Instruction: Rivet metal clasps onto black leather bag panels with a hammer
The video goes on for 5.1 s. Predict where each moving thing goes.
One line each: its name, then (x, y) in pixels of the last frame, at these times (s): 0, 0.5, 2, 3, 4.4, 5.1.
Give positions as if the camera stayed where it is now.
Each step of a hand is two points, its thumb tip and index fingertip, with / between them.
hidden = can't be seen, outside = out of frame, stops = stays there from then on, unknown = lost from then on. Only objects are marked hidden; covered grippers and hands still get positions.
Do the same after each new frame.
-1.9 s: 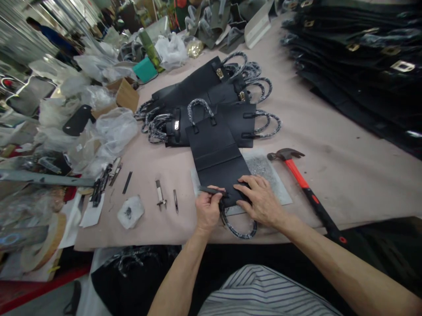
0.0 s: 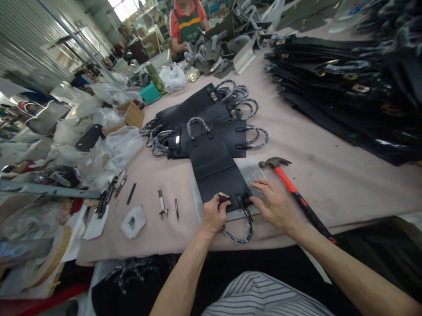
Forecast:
claw hammer with red and black handle: (293, 190) (292, 196) (303, 192) (295, 192) stops
flat dark metal punch: (222, 199) (225, 195) (226, 196) (184, 196) stops
thin round metal punch: (177, 210) (177, 210) (177, 210) (177, 210) (216, 195) (221, 196)
left hand: (225, 201)/(228, 199) (228, 201)/(229, 199) (229, 201)/(229, 198) (172, 196)/(172, 197) (219, 196)/(222, 198) (221, 198)/(226, 199)
right hand: (255, 196)/(252, 185) (283, 198)/(289, 201) (294, 186)/(302, 197) (234, 204)/(229, 192) (234, 204)/(228, 191) (243, 199)/(238, 187)

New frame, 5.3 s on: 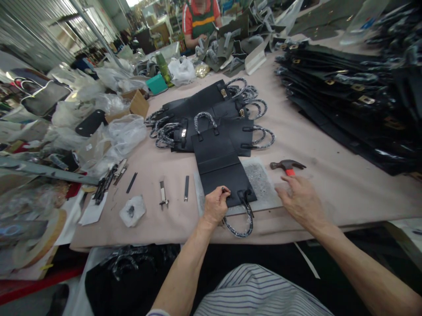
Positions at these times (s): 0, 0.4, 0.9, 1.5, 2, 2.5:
claw hammer with red and black handle: (299, 190) (301, 193) (272, 198) (266, 206) (294, 192) (296, 192)
thin round metal punch: (225, 191) (228, 193) (229, 194) (228, 197) (227, 196) (203, 181)
left hand: (226, 193)/(230, 193) (228, 194)/(233, 194) (228, 195)/(233, 195) (229, 196)/(234, 194) (231, 196)/(234, 195) (203, 177)/(207, 182)
right hand: (278, 188)/(279, 179) (289, 187)/(293, 190) (266, 203)/(280, 210) (264, 205)/(275, 213) (289, 188)/(291, 195) (236, 197)/(231, 185)

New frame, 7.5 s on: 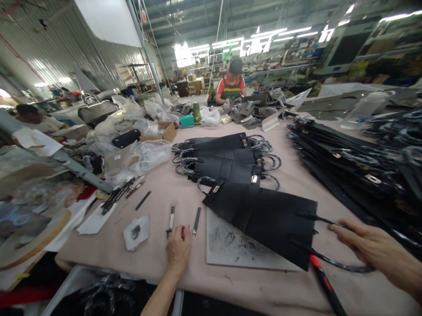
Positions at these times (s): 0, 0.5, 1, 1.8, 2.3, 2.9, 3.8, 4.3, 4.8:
black leather bag panel with handles: (260, 219) (341, 295) (254, 196) (235, 204) stops
silver punch tool with crosspiece: (171, 219) (171, 219) (171, 219) (171, 219) (171, 219) (172, 218) (210, 231) (213, 235) (213, 234)
left hand: (183, 228)/(185, 227) (250, 230)/(235, 198) (224, 228)/(224, 235) (222, 233)/(218, 231) (190, 229)/(191, 228) (175, 228)/(171, 228) (222, 236)/(219, 232) stops

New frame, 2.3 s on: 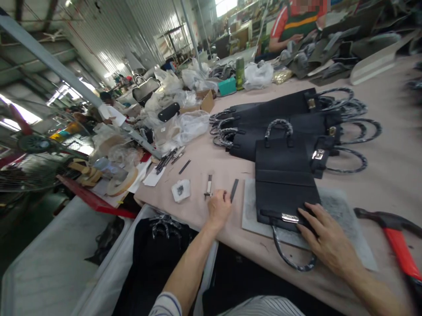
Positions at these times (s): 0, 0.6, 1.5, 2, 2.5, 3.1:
silver punch tool with crosspiece: (208, 185) (209, 184) (249, 198) (252, 203) (252, 202) (250, 206)
left hand: (226, 194)/(228, 194) (212, 193)/(208, 192) (262, 206)/(259, 203) (263, 208)/(261, 205) stops

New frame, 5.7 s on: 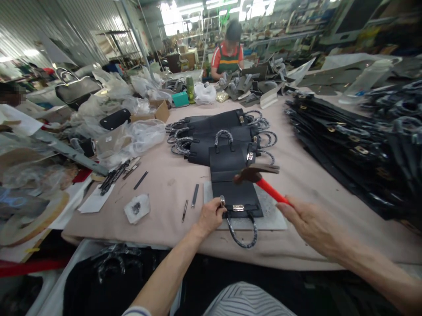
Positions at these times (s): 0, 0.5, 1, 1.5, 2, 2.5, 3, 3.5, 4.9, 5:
claw hammer with red and black handle: (282, 201) (308, 218) (308, 218) (308, 218) (308, 218) (308, 218) (308, 218) (308, 218) (369, 203) outside
silver punch tool with crosspiece: (222, 203) (222, 204) (229, 219) (224, 198) (247, 198) (252, 199) (254, 200) (253, 202) (260, 204) (260, 202)
left hand: (223, 211)/(226, 209) (224, 209)/(226, 204) (227, 217)/(229, 215) (232, 202)/(229, 200) (251, 205)/(251, 201) (254, 206)/(254, 202) (256, 207)/(257, 205) (254, 208)/(256, 205) (255, 209)/(259, 209) (255, 210)/(259, 210)
right hand: (275, 206)/(285, 218) (271, 211)/(269, 198) (258, 211)/(249, 200) (270, 219)/(261, 212) (269, 222)/(256, 213) (272, 224)/(256, 213) (271, 223)/(257, 213) (271, 223)/(257, 213) (358, 215)/(363, 227) (389, 213)/(380, 224)

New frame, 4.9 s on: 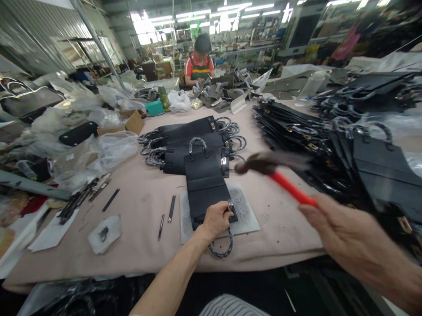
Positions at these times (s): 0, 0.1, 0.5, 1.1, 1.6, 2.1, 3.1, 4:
claw hammer with red and black handle: (307, 200) (384, 190) (289, 215) (281, 215) stops
silver punch tool with crosspiece: (231, 208) (231, 207) (230, 209) (216, 196) (156, 209) (153, 214) stops
left hand: (229, 213)/(232, 213) (229, 213)/(232, 213) (229, 214)/(231, 213) (222, 199)/(223, 201) (152, 217)/(149, 221) (203, 220)/(204, 220) (191, 225)/(200, 218) (174, 218)/(172, 220)
right hand: (299, 213)/(307, 222) (319, 209)/(317, 218) (287, 215)/(295, 230) (232, 219)/(226, 206) (225, 215)/(226, 215) (226, 217)/(224, 219) (237, 214)/(228, 207) (229, 214)/(225, 207)

